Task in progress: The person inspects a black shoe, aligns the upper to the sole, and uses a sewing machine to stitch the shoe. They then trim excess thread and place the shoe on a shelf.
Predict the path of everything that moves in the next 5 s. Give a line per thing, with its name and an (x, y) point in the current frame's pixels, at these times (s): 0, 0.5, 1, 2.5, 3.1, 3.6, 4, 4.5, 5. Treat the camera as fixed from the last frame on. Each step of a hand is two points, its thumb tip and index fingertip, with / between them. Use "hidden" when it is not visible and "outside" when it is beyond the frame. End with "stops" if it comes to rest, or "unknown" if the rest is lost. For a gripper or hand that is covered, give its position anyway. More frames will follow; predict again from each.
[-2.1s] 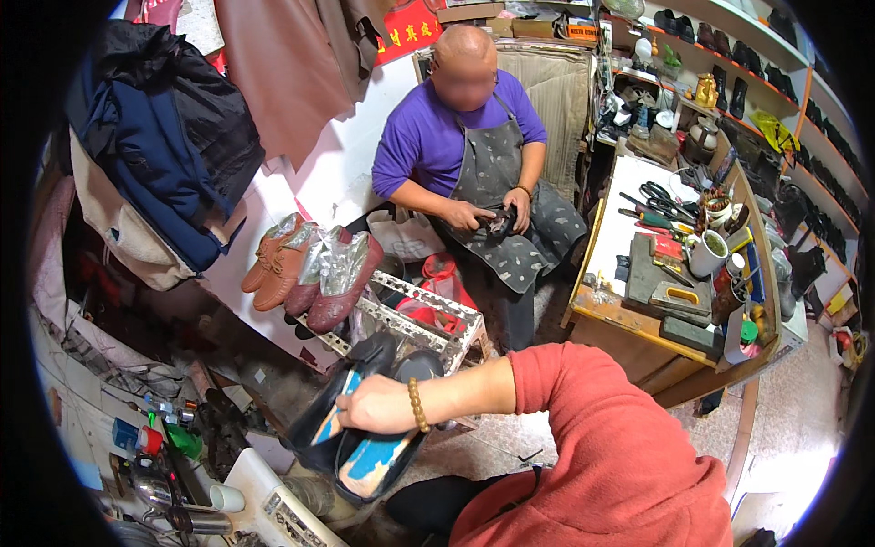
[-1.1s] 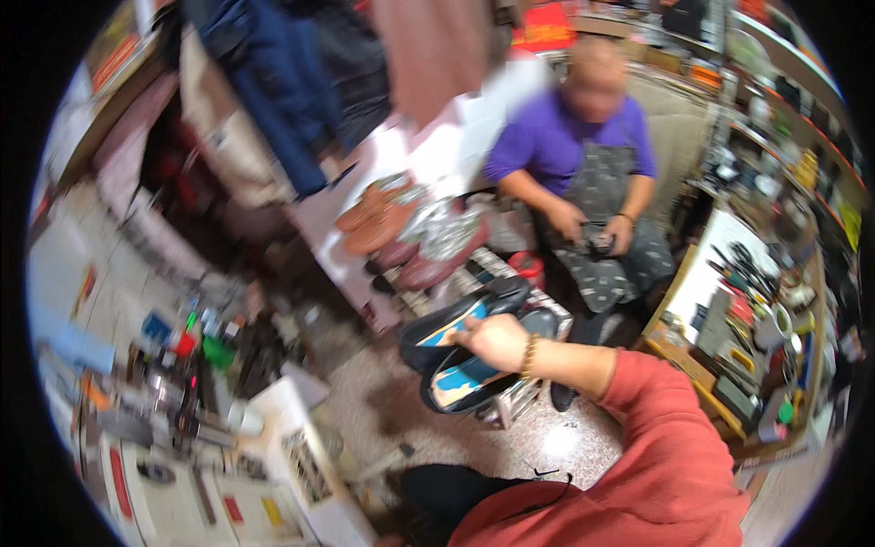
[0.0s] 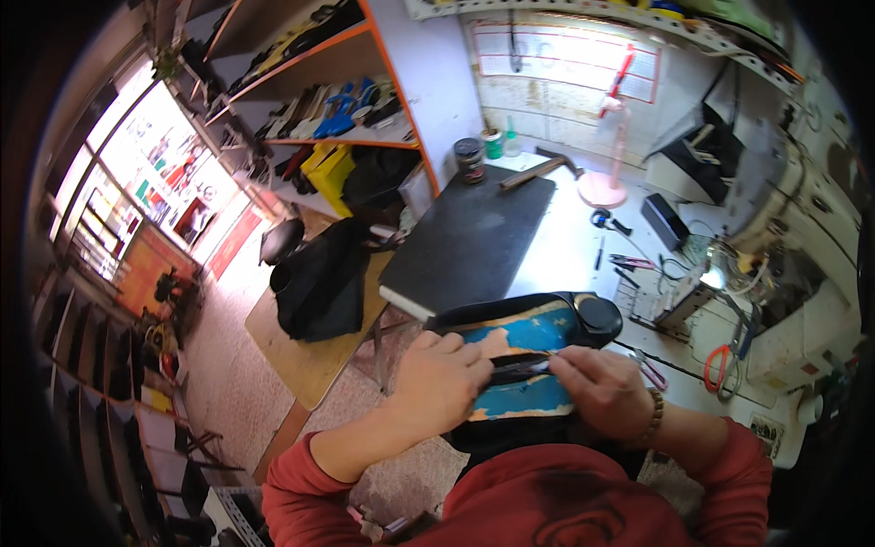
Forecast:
pair of black shoes with blue insoles: (517, 369) (394, 334) (345, 343) (368, 319) (349, 305) (356, 338) (349, 420) (335, 357) (688, 389)
left hand: (477, 388)/(478, 378) (368, 360)/(365, 352) (337, 375)/(332, 365) (369, 357)/(371, 346) (346, 346)/(340, 340) (327, 368)/(322, 363) (343, 440)/(341, 441) (287, 373)/(293, 361) (635, 383)/(647, 372)
right hand: (572, 384)/(561, 365) (529, 361)/(522, 351) (484, 356)/(474, 347) (354, 331)/(370, 267) (361, 319)/(358, 285) (443, 318)/(441, 276) (460, 354)/(444, 338) (442, 381)/(434, 355) (636, 428)/(647, 415)

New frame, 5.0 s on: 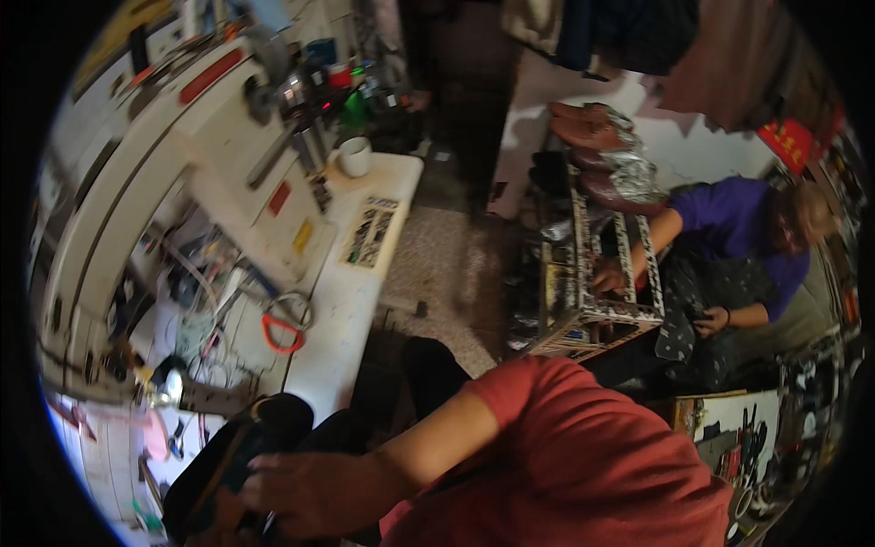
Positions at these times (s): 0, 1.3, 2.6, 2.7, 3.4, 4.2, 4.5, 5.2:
pair of black shoes with blue insoles: (260, 465) (403, 329) outside outside outside outside stops
pink thread snips: (291, 424) (291, 424) (291, 424) (291, 424) (291, 424) (289, 410) (290, 393) hidden
left hand: (259, 546)/(249, 527) (405, 355)/(402, 350) outside outside outside (342, 520)/(303, 528) (328, 500)/(288, 506) (290, 513)/(288, 514)
right hand: (304, 534)/(289, 523) (451, 383)/(424, 358) (329, 529)/(300, 535) (328, 527)/(299, 533) (318, 459)/(296, 457) (306, 399)/(300, 395) (309, 386)/(307, 383) (275, 309)/(275, 303)

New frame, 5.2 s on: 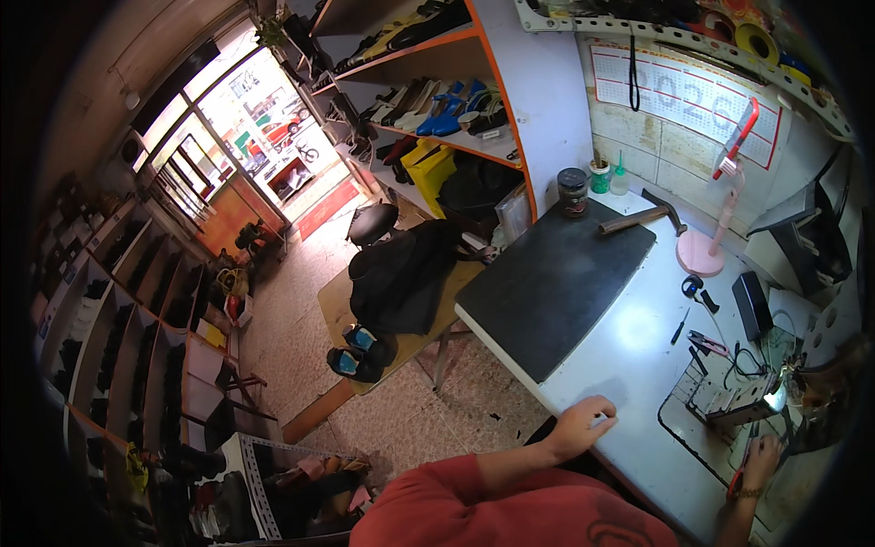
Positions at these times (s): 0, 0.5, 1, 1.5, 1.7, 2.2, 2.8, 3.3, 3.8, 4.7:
black leather shoe upper: (383, 271) (383, 271) (385, 261) (471, 245) (593, 310) (592, 333) (652, 325) (675, 363) (663, 380) (680, 396)
black leather shoe upper: hidden hidden hidden (391, 269) (391, 269) (391, 269) (391, 269) (391, 269) (406, 256) (585, 300)
left hand: (614, 420)/(612, 413) (392, 303)/(377, 285) (393, 302)/(382, 293) (464, 300)/(453, 300) (544, 367)/(547, 354) (575, 414)/(598, 397) (517, 345)/(517, 329) (387, 280)/(377, 271) (387, 250)/(381, 250) (557, 341)/(560, 318)
right hand: (759, 444)/(763, 442) (714, 462)/(722, 454) (677, 453)/(689, 443) (620, 399)/(633, 373) (642, 356)/(638, 356) (604, 371)/(620, 360) (659, 369)/(642, 349) (671, 402)/(664, 383) (662, 415)/(653, 398) (673, 433)/(671, 414)

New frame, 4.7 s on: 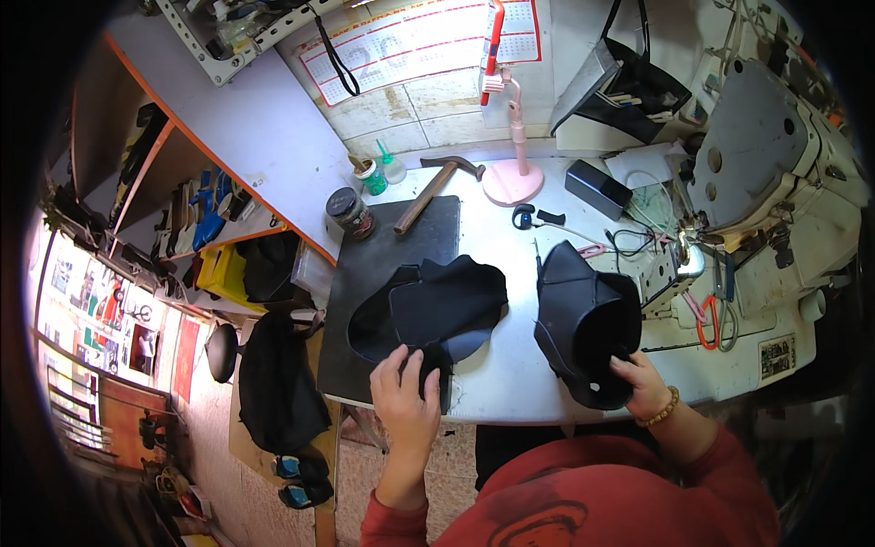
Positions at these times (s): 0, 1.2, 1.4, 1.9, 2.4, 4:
black leather shoe upper: (588, 325) (593, 374) (510, 339) (446, 310) stops
black leather shoe upper: (427, 312) (388, 312) (352, 270) (354, 288) stops
left hand: (429, 371)/(413, 353) (354, 324)/(347, 331) (344, 306)/(334, 309) (453, 392)/(447, 379) (527, 399)/(530, 385) unknown
right hand: (609, 361)/(593, 345) (627, 400)/(611, 362) (541, 367)/(532, 318) (557, 221)/(556, 214) (564, 224)/(562, 215) unknown

